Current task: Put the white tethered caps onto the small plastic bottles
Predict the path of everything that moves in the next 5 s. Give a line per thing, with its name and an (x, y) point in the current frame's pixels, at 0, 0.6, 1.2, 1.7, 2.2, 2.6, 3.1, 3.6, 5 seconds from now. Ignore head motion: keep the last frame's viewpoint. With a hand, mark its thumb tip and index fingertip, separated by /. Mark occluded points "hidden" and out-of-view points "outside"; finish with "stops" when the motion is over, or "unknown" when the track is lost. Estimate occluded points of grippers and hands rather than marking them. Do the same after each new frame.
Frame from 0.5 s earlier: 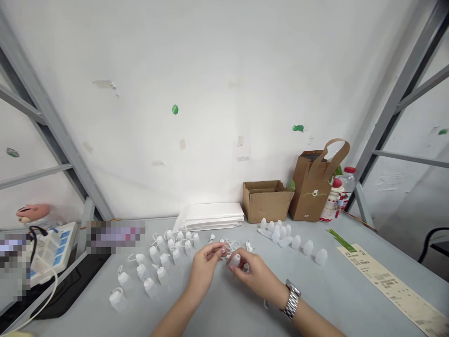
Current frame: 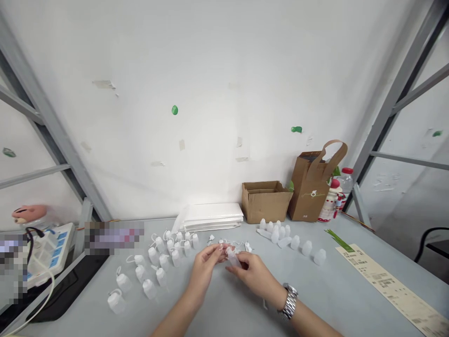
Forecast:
small translucent plastic bottle: (233, 258) (233, 256) (231, 258) (230, 263) (236, 277) (236, 282) (234, 258) (233, 258) (231, 265)
white tethered cap: (227, 248) (228, 249) (228, 249) (227, 253) (230, 261) (228, 270) (229, 250) (229, 247) (229, 255)
left hand: (225, 246)/(230, 247) (228, 251)/(233, 243) (226, 252)/(234, 246) (225, 254)/(233, 244) (230, 261)/(235, 252) (235, 270)/(236, 261) (234, 256)/(232, 247) (228, 251)/(235, 245) (229, 248)/(236, 254)
right hand: (229, 266)/(229, 271) (232, 261)/(227, 258) (225, 262)/(235, 275) (227, 267)/(232, 284) (237, 281)/(226, 296) (238, 281)/(226, 300) (229, 261)/(230, 267) (229, 263)/(231, 264) (224, 271)/(232, 280)

